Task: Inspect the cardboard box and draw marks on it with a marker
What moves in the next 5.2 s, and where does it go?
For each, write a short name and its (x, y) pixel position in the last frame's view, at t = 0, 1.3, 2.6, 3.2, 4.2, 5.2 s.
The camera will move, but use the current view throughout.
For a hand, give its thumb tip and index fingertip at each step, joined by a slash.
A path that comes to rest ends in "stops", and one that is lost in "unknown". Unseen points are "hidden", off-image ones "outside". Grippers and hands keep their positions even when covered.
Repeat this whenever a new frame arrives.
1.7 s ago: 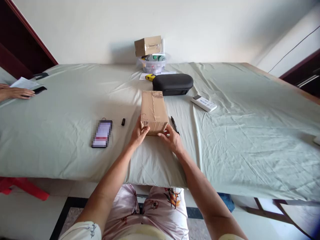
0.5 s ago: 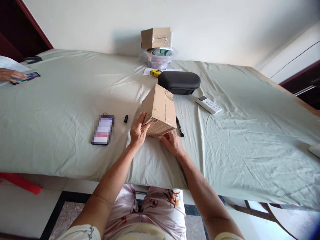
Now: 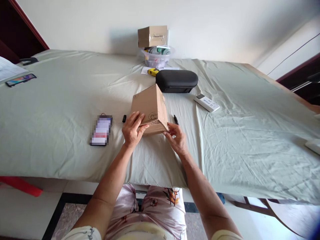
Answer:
brown cardboard box with pen marks: (150, 109) (155, 116) (163, 117) (157, 115) stops
left hand: (147, 124)/(144, 114) (152, 128)/(152, 125) (153, 132)/(155, 127) (137, 122)/(141, 119) (145, 122)/(139, 117) (157, 133)/(152, 119)
right hand: (163, 132)/(166, 124) (165, 131)/(164, 124) (175, 123)/(174, 119) (181, 122)/(181, 127) (168, 131)/(174, 132) (154, 138)/(153, 139)

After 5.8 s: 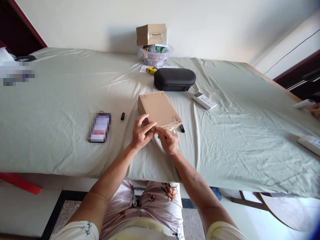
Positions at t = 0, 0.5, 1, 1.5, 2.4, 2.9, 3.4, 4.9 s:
brown cardboard box with pen marks: (158, 112) (156, 111) (151, 109) (156, 105) (155, 111) (151, 109) (149, 108) (164, 115)
left hand: (155, 130)/(155, 123) (150, 125)/(150, 120) (138, 119)/(138, 114) (140, 119)/(139, 117) (144, 124)/(144, 112) (140, 123)/(139, 112) (134, 120)/(133, 109) (159, 137)/(149, 118)
right hand: (158, 130)/(154, 128) (173, 123)/(171, 121) (168, 124)/(167, 123) (174, 123)/(174, 122) (158, 130)/(164, 132) (158, 131)/(162, 132) (162, 128)/(163, 130) (163, 132)/(159, 124)

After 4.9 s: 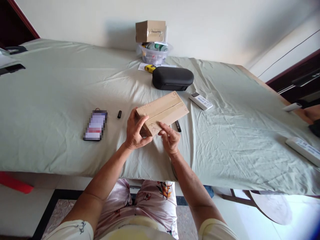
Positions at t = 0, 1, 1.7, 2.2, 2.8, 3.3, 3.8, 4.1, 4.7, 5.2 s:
brown cardboard box with pen marks: (162, 113) (153, 117) (150, 115) (150, 110) (151, 107) (152, 111) stops
left hand: (156, 136)/(146, 116) (137, 124)/(130, 104) (132, 120)/(127, 103) (137, 125)/(132, 110) (137, 124)/(132, 111) (131, 115)/(120, 101) (136, 120)/(131, 105) (135, 120)/(135, 106) (134, 119)/(134, 108) (139, 121)/(133, 108)
right hand: (160, 131)/(157, 123) (182, 118)/(177, 124) (176, 119)/(173, 124) (164, 128)/(165, 129) (165, 125)/(166, 124) (162, 124)/(167, 129) (161, 126)/(169, 130) (162, 125)/(169, 129) (163, 125)/(167, 128) (177, 125)/(177, 119)

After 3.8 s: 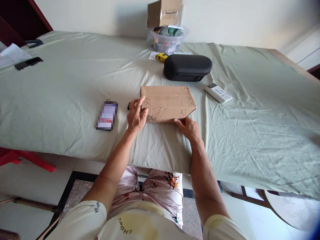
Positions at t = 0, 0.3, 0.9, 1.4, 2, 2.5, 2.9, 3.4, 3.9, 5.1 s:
black marker pen: hidden hidden hidden hidden (206, 110) (157, 126) (155, 128) (157, 126) (207, 110) (202, 119)
left hand: (146, 111)/(141, 96) (146, 112)/(145, 97) (144, 111)/(144, 100) (149, 113)/(144, 99) (154, 114)/(146, 99) (155, 115)/(145, 98) (155, 115)/(145, 99) (155, 115)/(145, 99) (153, 115)/(143, 98) (106, 121)/(94, 109)
right hand: (171, 119)/(179, 123) (172, 118)/(179, 123) (173, 118)/(177, 121) (188, 118)/(188, 112) (195, 114)/(208, 104) (157, 131)/(153, 127) (154, 132)/(150, 127) (156, 131)/(152, 126) (195, 114)/(198, 106) (177, 116)/(188, 106)

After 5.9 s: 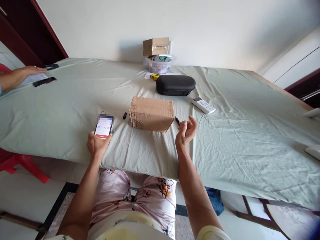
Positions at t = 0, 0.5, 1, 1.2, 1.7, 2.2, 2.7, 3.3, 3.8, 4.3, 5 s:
smartphone with lit screen: (103, 127) (137, 127) (138, 129) (125, 124) (107, 122) (105, 125) stops
left hand: (110, 134)/(94, 131) (145, 137)/(129, 131) (147, 137)/(130, 132) (134, 132)/(117, 128) (111, 130)/(99, 125) (135, 114)/(133, 103) (137, 117)/(134, 106) (137, 120)/(130, 106) (135, 121)/(125, 107) (130, 115)/(126, 109) (156, 133)/(152, 117)
right hand: (185, 121)/(188, 116) (138, 152)/(137, 139) (138, 148)/(138, 151) (138, 151)/(135, 143) (148, 137)/(146, 137) (175, 122)/(181, 113) (170, 121)/(170, 121) (163, 124)/(169, 127) (158, 129)/(167, 118) (161, 127)/(165, 121) (155, 129)/(160, 124)

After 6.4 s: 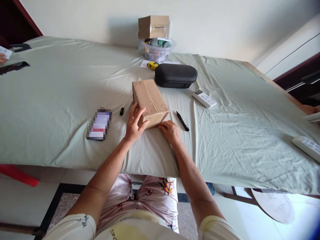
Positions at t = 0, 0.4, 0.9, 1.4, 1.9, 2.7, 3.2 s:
brown cardboard box with pen marks: (150, 103) (153, 102) (159, 101) (159, 100) (151, 99) (157, 108) (155, 108)
left hand: (147, 120)/(144, 107) (146, 123)/(139, 105) (147, 121)/(144, 108) (150, 123)/(141, 108) (143, 119)/(142, 106) (155, 125)/(149, 118) (147, 119)/(143, 113)
right hand: (159, 126)/(158, 126) (159, 125)/(158, 126) (158, 123)/(164, 128) (154, 123)/(160, 126) (178, 118)/(177, 112) (158, 124)/(170, 121) (168, 120)/(168, 121)

